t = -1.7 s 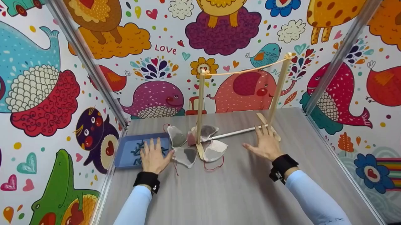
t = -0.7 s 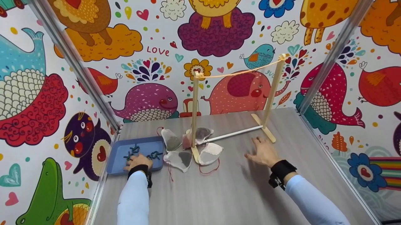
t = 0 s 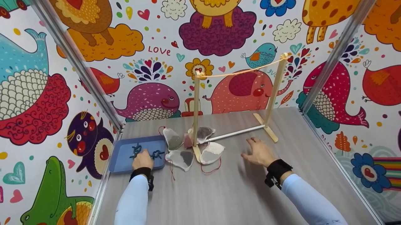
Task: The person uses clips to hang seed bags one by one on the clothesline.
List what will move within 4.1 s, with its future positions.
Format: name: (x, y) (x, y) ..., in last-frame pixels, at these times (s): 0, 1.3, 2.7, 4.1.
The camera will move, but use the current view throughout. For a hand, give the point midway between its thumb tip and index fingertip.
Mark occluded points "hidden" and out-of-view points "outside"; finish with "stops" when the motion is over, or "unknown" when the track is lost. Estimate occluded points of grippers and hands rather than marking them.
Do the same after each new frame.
gray seed bag: (181, 159) (181, 159) (187, 159) (211, 96)
green clip: hidden (203, 139) (216, 143) (212, 84)
left hand: (149, 157) (197, 138) (175, 161) (207, 87)
right hand: (245, 150) (207, 149) (224, 151) (221, 87)

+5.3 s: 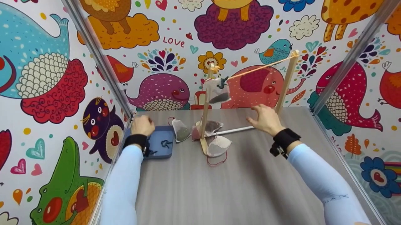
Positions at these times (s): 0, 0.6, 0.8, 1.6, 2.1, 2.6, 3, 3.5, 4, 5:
white seed bag: (219, 146) (219, 146) (219, 146) (219, 146) (219, 146) (219, 146) (219, 146) (226, 142) (244, 111) (238, 99)
green clip: (152, 153) hidden hidden hidden (217, 132) (219, 134) (229, 134) (236, 119) (243, 78) (239, 84)
left hand: (151, 125) (151, 154) (152, 156) (167, 138) (208, 134) (213, 135) (212, 158) (220, 142) (237, 107) (234, 82)
right hand: (249, 116) (248, 128) (246, 130) (235, 140) (216, 138) (225, 140) (235, 142) (241, 127) (251, 84) (248, 85)

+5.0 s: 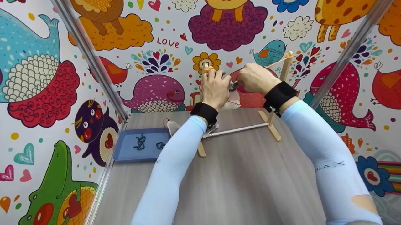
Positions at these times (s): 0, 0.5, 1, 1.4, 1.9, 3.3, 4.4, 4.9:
green clip: (139, 146) (139, 146) (139, 146) (139, 146) (139, 146) (191, 128) (249, 114) (250, 113)
left hand: (228, 83) (226, 87) (180, 94) (145, 129) (150, 151) (189, 129) unknown
right hand: (243, 87) (237, 91) (247, 100) (247, 119) (246, 134) (224, 139) (253, 120) (255, 120)

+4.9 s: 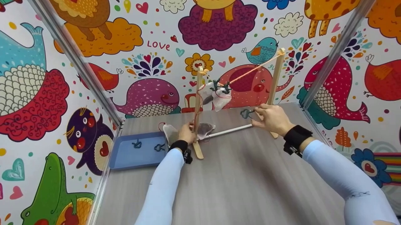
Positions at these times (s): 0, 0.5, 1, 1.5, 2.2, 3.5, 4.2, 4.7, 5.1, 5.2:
pink seed bag: (192, 132) (193, 130) (212, 132) (240, 135) (237, 106) (239, 97) stops
green clip: (246, 113) (245, 112) (249, 96) (243, 83) stops
left hand: (194, 131) (195, 133) (197, 137) (235, 127) (238, 94) (191, 130) (142, 137) (155, 149) (161, 152) (160, 154)
right hand: (252, 119) (250, 118) (254, 103) (252, 87) (252, 88) (252, 109) (251, 125) (248, 132) (247, 138) (247, 139)

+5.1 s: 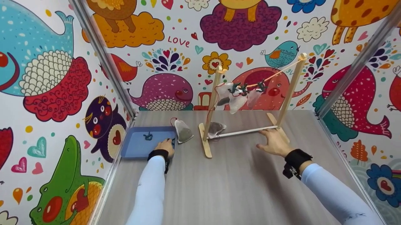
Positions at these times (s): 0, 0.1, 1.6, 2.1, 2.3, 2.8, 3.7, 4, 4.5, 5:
green seed bag: (183, 132) (183, 132) (183, 132) (183, 132) (186, 133) (184, 132) (187, 135) (191, 147) (233, 147) (247, 106)
green clip: (172, 142) (172, 142) (214, 139) (224, 145) (229, 144) (236, 144) (242, 146) (257, 127) (268, 92) (257, 87)
left hand: (171, 146) (170, 148) (217, 147) (200, 133) (183, 127) (178, 127) (184, 128) (194, 136) (230, 136) (245, 100)
right hand: (258, 141) (258, 141) (218, 146) (232, 152) (236, 151) (243, 152) (249, 152) (260, 133) (275, 102) (268, 90)

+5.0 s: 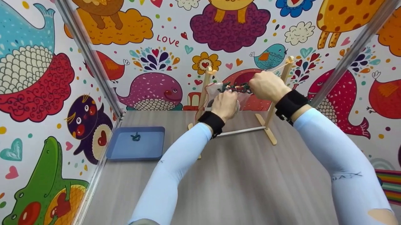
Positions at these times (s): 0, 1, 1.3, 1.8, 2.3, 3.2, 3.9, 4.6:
green clip: (135, 137) (135, 137) (135, 137) (135, 137) (135, 137) (135, 137) (137, 136) (149, 148)
left hand: (234, 101) (235, 91) (238, 92) (237, 95) (227, 101) (139, 144) (146, 147) (148, 152)
right hand: (257, 91) (254, 86) (252, 87) (248, 94) (253, 103) (244, 134) (241, 147) (237, 150)

